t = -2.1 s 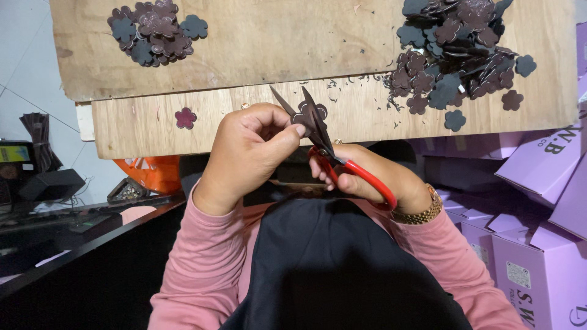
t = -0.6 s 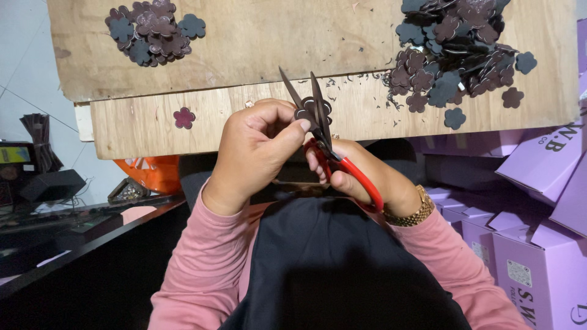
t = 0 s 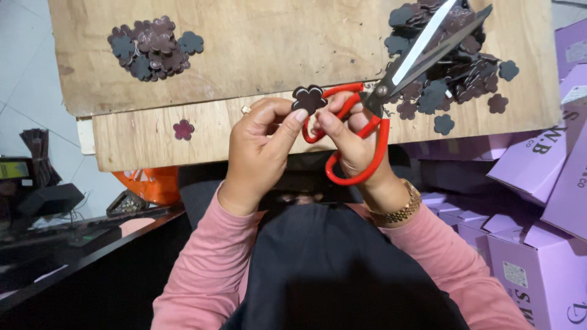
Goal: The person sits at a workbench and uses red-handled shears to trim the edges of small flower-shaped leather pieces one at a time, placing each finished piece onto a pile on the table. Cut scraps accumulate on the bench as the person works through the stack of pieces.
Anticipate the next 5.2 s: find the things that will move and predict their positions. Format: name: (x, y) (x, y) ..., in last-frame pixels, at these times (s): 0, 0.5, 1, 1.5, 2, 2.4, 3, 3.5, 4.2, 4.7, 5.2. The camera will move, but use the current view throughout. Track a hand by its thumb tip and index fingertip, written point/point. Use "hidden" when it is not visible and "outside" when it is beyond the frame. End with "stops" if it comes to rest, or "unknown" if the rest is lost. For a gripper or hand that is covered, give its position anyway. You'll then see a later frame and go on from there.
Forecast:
red-handled shears: (378, 95) (366, 77) (364, 80) (335, 113) (315, 141) (316, 141) (314, 138) (379, 101) (395, 99) (398, 98) (393, 96)
brown leather flower piece: (309, 99) (295, 97) (289, 98) (289, 102) (295, 104) (299, 108) (298, 105) (310, 113) (322, 119) (328, 119) (323, 119)
left hand: (300, 116)/(303, 115) (291, 105)/(294, 104) (284, 103)/(288, 101) (284, 108)/(284, 91) (293, 113)/(278, 84) (298, 119)/(282, 86) (295, 118)/(284, 91) (303, 122)/(297, 115) (278, 121)/(275, 94) outside outside
right hand: (326, 120)/(332, 115) (313, 107)/(330, 94) (317, 108)/(328, 101) (307, 145)/(312, 129) (296, 179)/(300, 152) (298, 177)/(298, 151) (303, 172)/(303, 153) (328, 124)/(333, 117) (340, 115)/(353, 107) (344, 117)/(357, 107) (341, 114)/(352, 105)

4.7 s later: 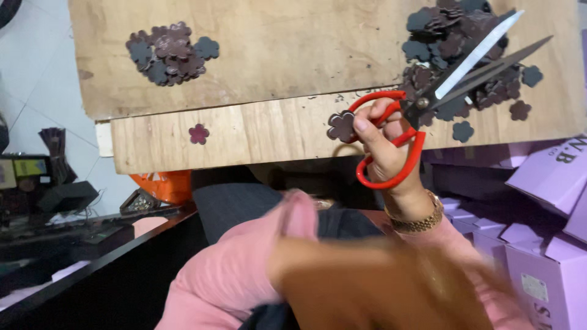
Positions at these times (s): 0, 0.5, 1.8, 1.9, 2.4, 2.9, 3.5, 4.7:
red-handled shears: (417, 106) (412, 104) (350, 145) (347, 147) (348, 153) (348, 150) (345, 147) (342, 146)
brown leather flower piece: (343, 126) (338, 126) (321, 118) (326, 121) (337, 133) (340, 131) (338, 126) (321, 120)
left hand: outside outside (317, 113)/(315, 103) (320, 117)/(318, 109) (331, 128)/(328, 122) (336, 125)/(331, 121) (334, 123)/(329, 120) (320, 118)/(316, 99)
right hand: (360, 125)/(374, 115) (356, 121)/(368, 112) (327, 183)/(323, 136) (326, 185)/(321, 145) (339, 190)/(318, 154) (337, 179)/(324, 155) (340, 170)/(323, 160) (343, 178)/(323, 160)

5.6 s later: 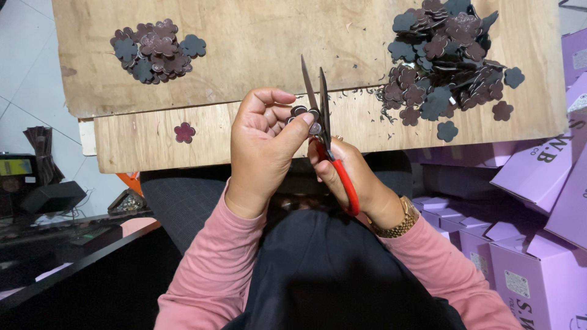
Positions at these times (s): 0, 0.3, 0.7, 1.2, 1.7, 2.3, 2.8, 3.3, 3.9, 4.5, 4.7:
brown leather flower piece: (305, 119) (304, 118) (294, 117) (294, 115) (296, 116) (293, 117) (295, 110) (292, 108) (286, 108) (292, 112) (297, 115)
left hand: (306, 117)/(291, 96) (306, 116)/(293, 98) (301, 114)/(289, 92) (302, 116)/(287, 83) (303, 119)/(286, 86) (302, 119)/(289, 96) (299, 116)/(283, 92) (298, 113)/(279, 89) (291, 112)/(271, 87) (293, 118)/(273, 88) (298, 121)/(278, 90)
right hand: (319, 168)/(313, 162) (322, 167)/(314, 165) (317, 166)/(319, 166) (314, 174)/(309, 158) (317, 170)/(311, 166) (318, 168)/(315, 171) (319, 169)/(316, 169) (318, 168)/(318, 170) (316, 171)/(318, 172) (323, 184)/(311, 168) (323, 183)/(312, 167)

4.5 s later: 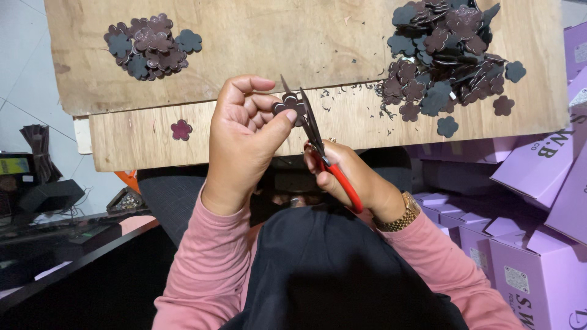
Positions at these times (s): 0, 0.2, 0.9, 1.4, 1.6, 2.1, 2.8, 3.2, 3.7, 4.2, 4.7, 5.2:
red-handled shears: (318, 148) (319, 147) (322, 147) (363, 111) (370, 85) (337, 99) (317, 127) (311, 133) (311, 134) (309, 133) (311, 133) (381, 106)
brown leather flower piece: (290, 108) (295, 111) (298, 112) (304, 113) (304, 114) (280, 94) (299, 102) (289, 101) (289, 103) (287, 101) (290, 103) (309, 128)
left hand: (291, 114)/(270, 84) (296, 117)/(276, 86) (296, 118)/(277, 85) (296, 116)/(278, 79) (295, 118)/(278, 81) (278, 98)/(280, 92) (289, 103)/(292, 102) (290, 105)/(282, 100) (291, 107)/(283, 99) (287, 108)/(280, 97) (283, 105)/(282, 97) (307, 130)/(306, 118)
right hand: (322, 181)/(309, 165) (322, 180)/(311, 164) (318, 174)/(314, 164) (329, 132)/(329, 126) (318, 118)/(328, 102) (300, 137)/(307, 120) (302, 152)/(289, 142) (298, 163)/(285, 146) (299, 162)/(292, 150) (306, 156)/(294, 155) (310, 156)/(294, 151) (328, 129)/(334, 116)

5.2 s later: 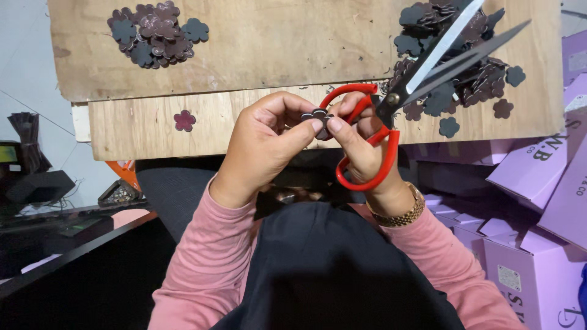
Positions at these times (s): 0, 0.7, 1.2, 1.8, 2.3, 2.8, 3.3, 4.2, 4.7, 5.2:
red-handled shears: (390, 103) (403, 92) (328, 139) (325, 147) (326, 146) (325, 143) (329, 150) stops
brown leather flower piece: (317, 122) (328, 110) (306, 97) (318, 109) (319, 107) (318, 106) (313, 110) (320, 106) stops
left hand: (316, 124)/(316, 112) (318, 118)/(319, 108) (295, 103)/(297, 94) (305, 116)/(286, 101) (306, 116)/(284, 104) (305, 116)/(292, 101) (307, 120)/(300, 108) (315, 117)/(296, 103) stops
right hand: (336, 124)/(342, 112) (348, 115)/(356, 109) (309, 178)/(308, 151) (311, 182)/(306, 157) (317, 177)/(310, 161) (322, 174)/(312, 164) (333, 189)/(304, 151) (325, 185)/(310, 153) (332, 180)/(311, 155) (335, 181)/(316, 157)

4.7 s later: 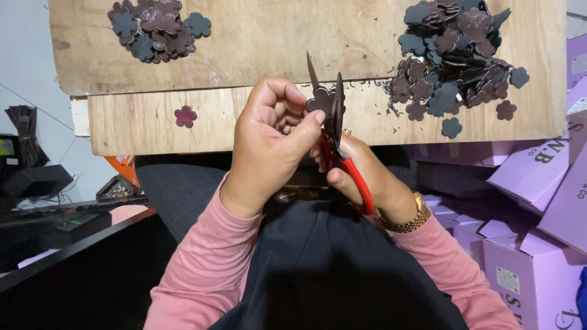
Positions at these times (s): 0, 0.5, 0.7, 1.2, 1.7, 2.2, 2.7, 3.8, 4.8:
red-handled shears: (335, 145) (335, 145) (334, 145) (333, 145) (337, 141) (389, 114) (393, 101) (358, 122) (342, 115)
brown leather flower piece: (324, 104) (324, 103) (323, 103) (326, 109) (320, 99) (328, 114) (329, 118) (312, 100) (304, 100)
left hand: (320, 115)/(301, 100) (319, 116)/(298, 101) (318, 116)/(298, 100) (321, 121)/(302, 103) (313, 114)/(306, 93) (319, 123)/(313, 114) (328, 122)/(326, 116) (306, 104)/(311, 96) (296, 102)/(299, 88)
right hand: (335, 178)/(313, 153) (338, 180)/(318, 156) (336, 178)/(318, 158) (336, 181)/(317, 158) (344, 177)/(313, 155) (339, 136)/(339, 123) (341, 129)/(353, 113) (330, 139)/(340, 119) (321, 139)/(335, 118)

